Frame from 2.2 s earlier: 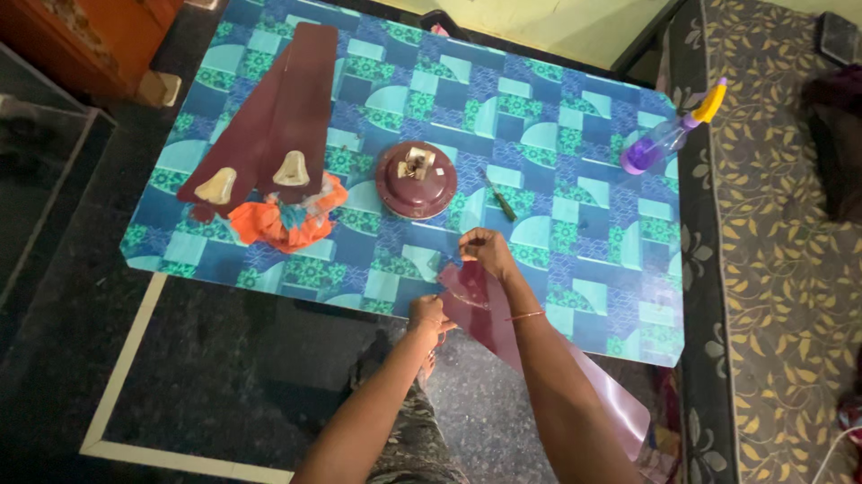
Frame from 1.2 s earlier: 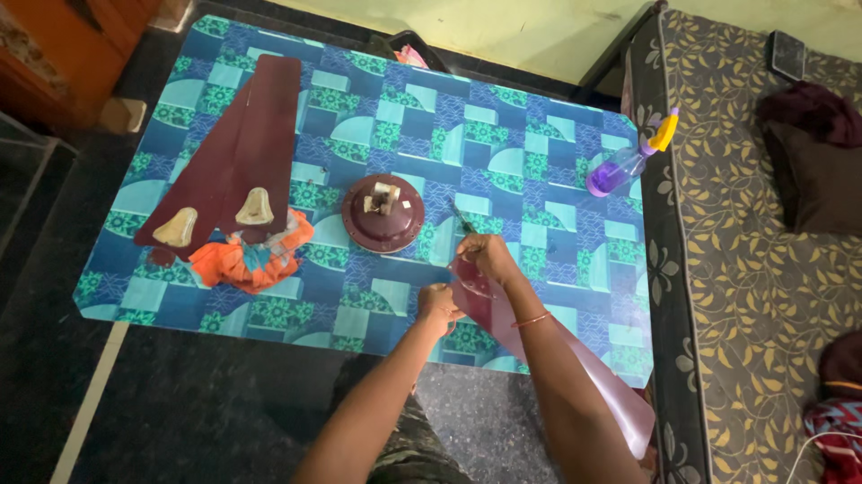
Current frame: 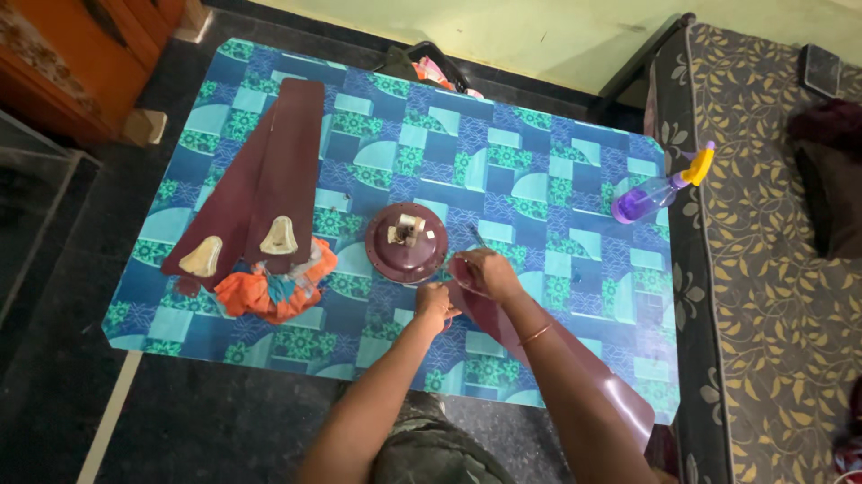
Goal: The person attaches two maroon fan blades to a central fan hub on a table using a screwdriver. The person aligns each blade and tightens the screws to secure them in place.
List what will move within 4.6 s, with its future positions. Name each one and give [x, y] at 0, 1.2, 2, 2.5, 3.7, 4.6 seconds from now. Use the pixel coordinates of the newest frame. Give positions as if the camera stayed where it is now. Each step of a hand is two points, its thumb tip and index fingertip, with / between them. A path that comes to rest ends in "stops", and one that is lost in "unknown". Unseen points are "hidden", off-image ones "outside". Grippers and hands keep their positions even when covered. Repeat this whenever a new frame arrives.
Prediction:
maroon fan blade: [551, 350] [531, 339] stops
right hand: [461, 277]/[458, 255] [452, 274]/[446, 255] [442, 262]/[447, 254] stops

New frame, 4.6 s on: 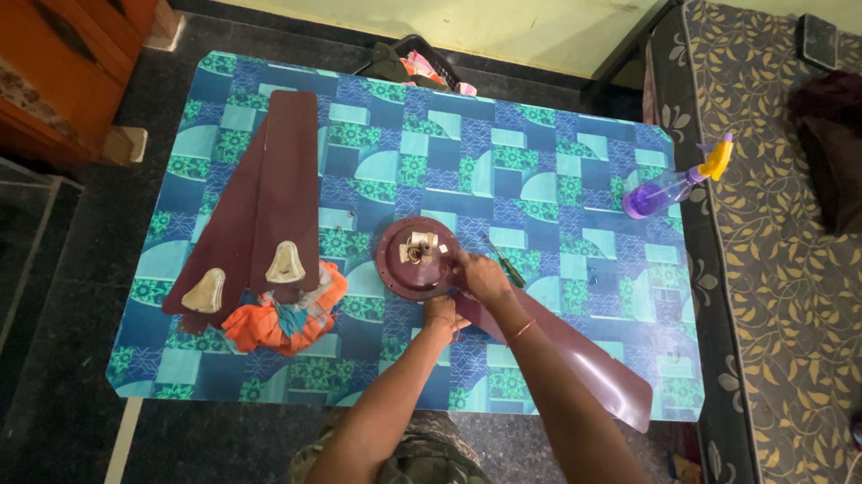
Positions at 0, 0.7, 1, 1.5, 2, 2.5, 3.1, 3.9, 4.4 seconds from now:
maroon fan blade: [555, 347] [555, 346] [552, 345] [551, 340] [553, 342] [552, 333] stops
green-handled screwdriver: [505, 263] [505, 263] [505, 263] [505, 263] [505, 263] [502, 252] [493, 255] [477, 259] [473, 259]
left hand: [455, 299]/[458, 296] [455, 290]/[470, 286] [450, 293]/[459, 290] [454, 297]/[456, 290] [448, 294]/[459, 290] [455, 298]/[461, 294] [450, 291]/[451, 285] [452, 309]/[446, 305] [471, 318]/[456, 317]
right hand: [453, 278]/[461, 260] [454, 272]/[457, 256] [458, 275]/[460, 262] [462, 272]/[460, 260] [461, 267]/[466, 260] [512, 254]/[514, 253] [494, 257]/[494, 252] [494, 264]/[486, 262] [485, 264]/[478, 256]

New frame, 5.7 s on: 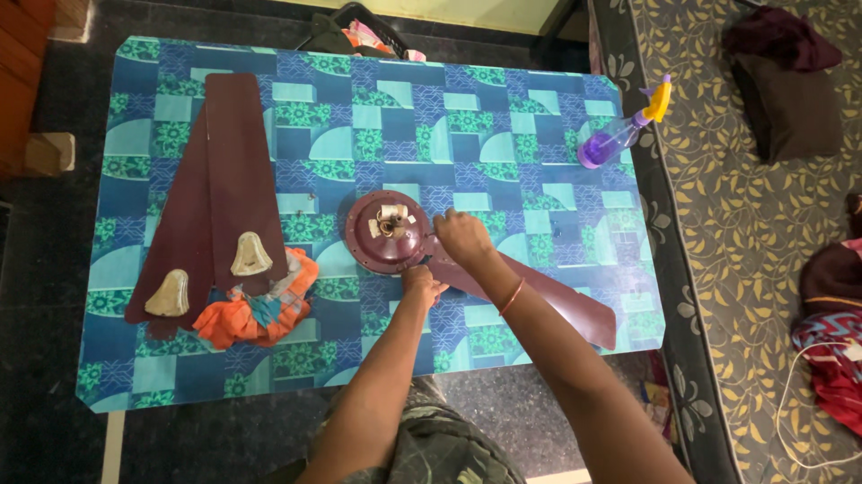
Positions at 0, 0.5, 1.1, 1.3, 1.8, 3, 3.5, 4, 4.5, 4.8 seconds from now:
maroon fan blade: [523, 292] [523, 294] [523, 289] [523, 289] [523, 289] [523, 289] [523, 289] [523, 289] [529, 262] [530, 260]
green-handled screwdriver: [438, 233] [436, 235] [444, 234] [439, 235] [436, 232] [430, 230] [432, 229] [435, 232] [454, 239] [465, 235]
left hand: [426, 265]/[428, 263] [427, 268]/[431, 265] [421, 237]/[424, 219] [414, 239]/[416, 228] [407, 237]/[410, 224] stops
right hand: [446, 231]/[444, 226] [447, 228]/[447, 229] [449, 233]/[450, 225] [447, 231]/[447, 228] [442, 230]/[446, 230] [439, 221]/[439, 222] [442, 221]/[441, 220] [447, 224]/[447, 222] [462, 250]/[463, 243] [471, 248]/[473, 235]

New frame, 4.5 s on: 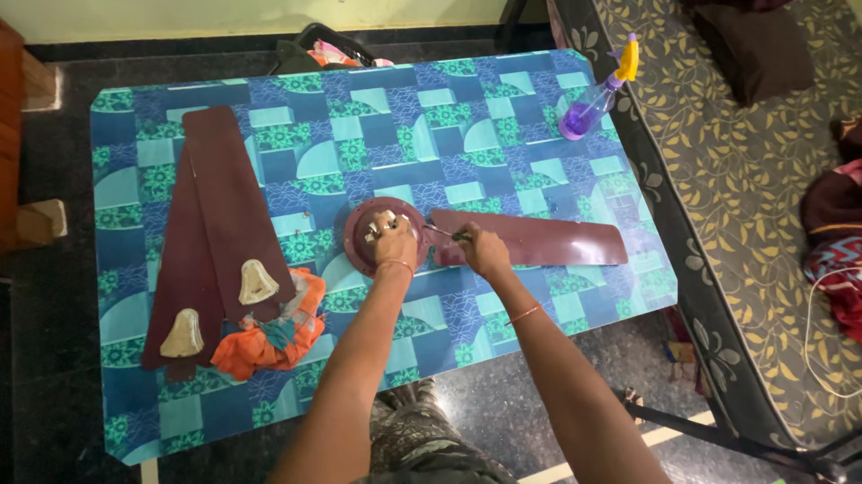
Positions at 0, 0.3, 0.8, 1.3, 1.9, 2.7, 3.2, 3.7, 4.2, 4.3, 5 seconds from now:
green-handled screwdriver: [451, 234] [462, 228] [474, 225] [458, 236] [458, 252] [382, 243] [320, 263] [313, 263] [292, 259] [305, 244] hidden
left hand: [405, 243]/[405, 227] [406, 246]/[405, 226] [407, 249]/[405, 226] [410, 244]/[407, 221] [408, 263]/[420, 230] [352, 267]/[349, 250] [272, 272]/[263, 263] [257, 272]/[227, 260] [262, 260]/[233, 252] [264, 261]/[233, 253] [291, 253]/[235, 226]
right hand: [462, 242]/[461, 236] [470, 240]/[469, 226] [473, 251]/[469, 239] [473, 258]/[468, 245] [454, 261]/[461, 256] [381, 257]/[382, 263] [323, 279]/[323, 275] [314, 277]/[313, 270] [295, 265]/[302, 261] [309, 256]/[314, 250] [318, 243]/[320, 240]

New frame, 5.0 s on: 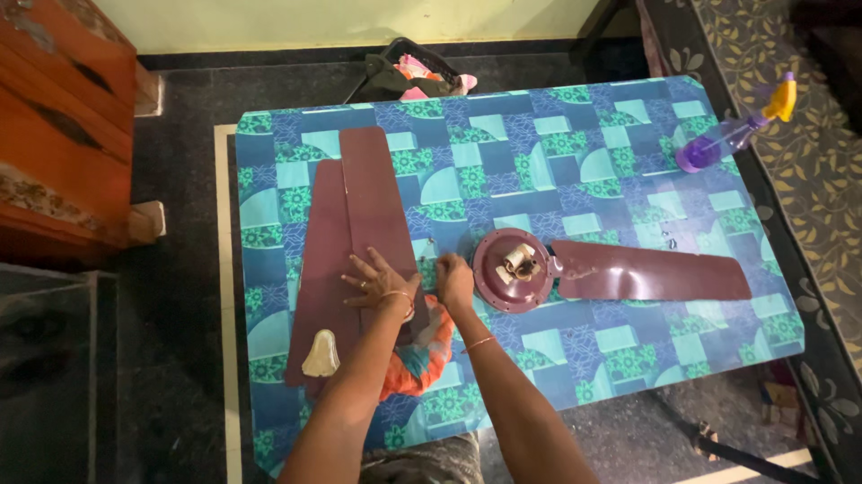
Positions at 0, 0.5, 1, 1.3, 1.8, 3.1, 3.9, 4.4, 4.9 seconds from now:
maroon fan blade: [376, 226] [378, 226] [381, 219] [374, 226] [356, 217] [344, 176] [349, 181] stops
left hand: [421, 277]/[366, 247] [424, 272]/[366, 245] [425, 258]/[363, 240] [420, 241]/[418, 241] [373, 236]/[371, 234] [378, 219]/[376, 214] [378, 216]/[374, 212] [378, 211]/[374, 213] [377, 207]/[375, 208]
right hand: [439, 265]/[440, 261] [431, 247]/[428, 244] [430, 246]/[427, 255] [416, 252]/[411, 254] [435, 275]/[431, 277] [475, 271]/[477, 277] [483, 267]/[481, 264] [485, 260]/[477, 255] [478, 265]/[474, 261]

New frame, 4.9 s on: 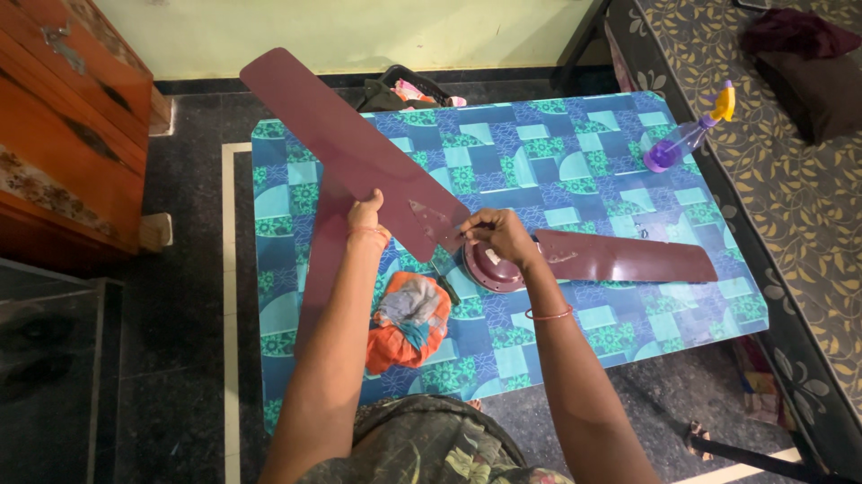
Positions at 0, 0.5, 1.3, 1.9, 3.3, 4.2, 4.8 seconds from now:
left hand: [378, 187]/[376, 189] [378, 188]/[375, 189] [379, 187]/[376, 194] [378, 180]/[375, 183] [376, 185]/[375, 192] [390, 190]/[383, 188] [399, 200]/[392, 190]
right hand: [468, 232]/[464, 229] [468, 236]/[461, 233] [467, 236]/[462, 233] [469, 232]/[464, 228] [472, 225]/[466, 219] [475, 221]/[475, 215] [497, 203]/[492, 203]

